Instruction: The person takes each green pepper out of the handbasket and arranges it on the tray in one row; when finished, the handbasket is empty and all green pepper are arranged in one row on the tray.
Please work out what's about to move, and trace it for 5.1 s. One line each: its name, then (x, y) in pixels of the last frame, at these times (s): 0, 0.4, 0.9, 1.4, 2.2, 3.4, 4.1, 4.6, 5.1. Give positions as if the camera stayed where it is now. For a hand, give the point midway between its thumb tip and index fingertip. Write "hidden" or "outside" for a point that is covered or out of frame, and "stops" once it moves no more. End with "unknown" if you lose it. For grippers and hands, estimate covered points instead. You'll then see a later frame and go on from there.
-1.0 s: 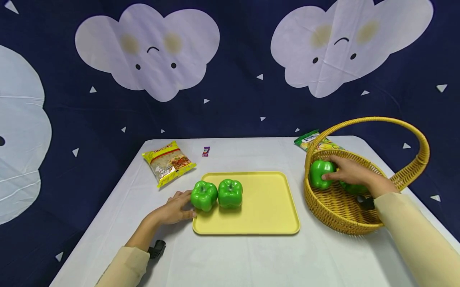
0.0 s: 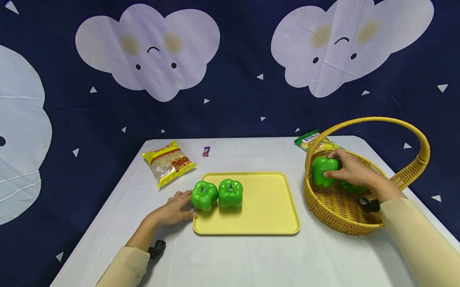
green bell pepper: (326, 171) (327, 172) (331, 171) (329, 173) (311, 184) (275, 189) (261, 193) (257, 193) (256, 193)
right hand: (327, 167) (329, 164) (331, 166) (330, 170) (311, 183) (273, 187) (260, 192) (255, 192) (254, 193)

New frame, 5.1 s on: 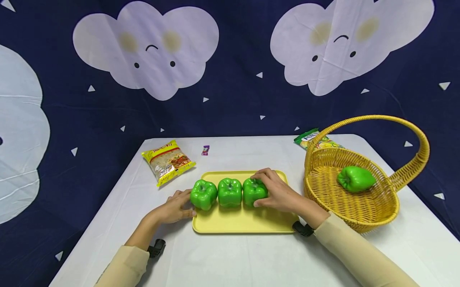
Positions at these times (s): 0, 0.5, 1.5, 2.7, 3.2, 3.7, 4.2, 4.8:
right hand: (253, 192) (253, 191) (253, 192) (273, 185) (295, 181) (313, 180) (332, 178) (352, 168)

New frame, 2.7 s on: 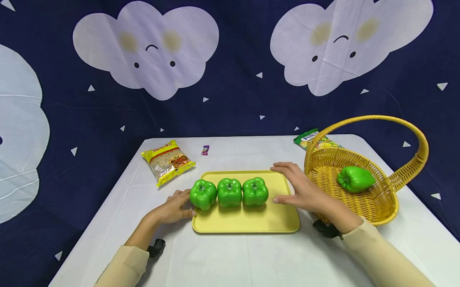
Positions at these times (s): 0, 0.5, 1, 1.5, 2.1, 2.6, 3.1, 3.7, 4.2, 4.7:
right hand: (273, 185) (295, 181) (313, 179) (331, 178) (352, 168) (349, 162) (346, 160) (343, 162) (341, 166) (340, 170)

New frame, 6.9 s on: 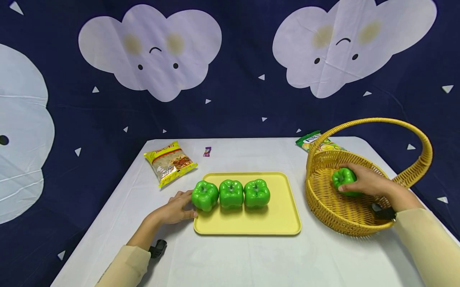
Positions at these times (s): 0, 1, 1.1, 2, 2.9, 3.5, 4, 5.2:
green bell pepper: (346, 181) (344, 171) (343, 171) (335, 173) (310, 182) (293, 186) (286, 188) (282, 191)
right hand: (339, 178) (340, 169) (341, 168) (333, 170) (309, 180) (292, 183) (284, 186) (282, 189)

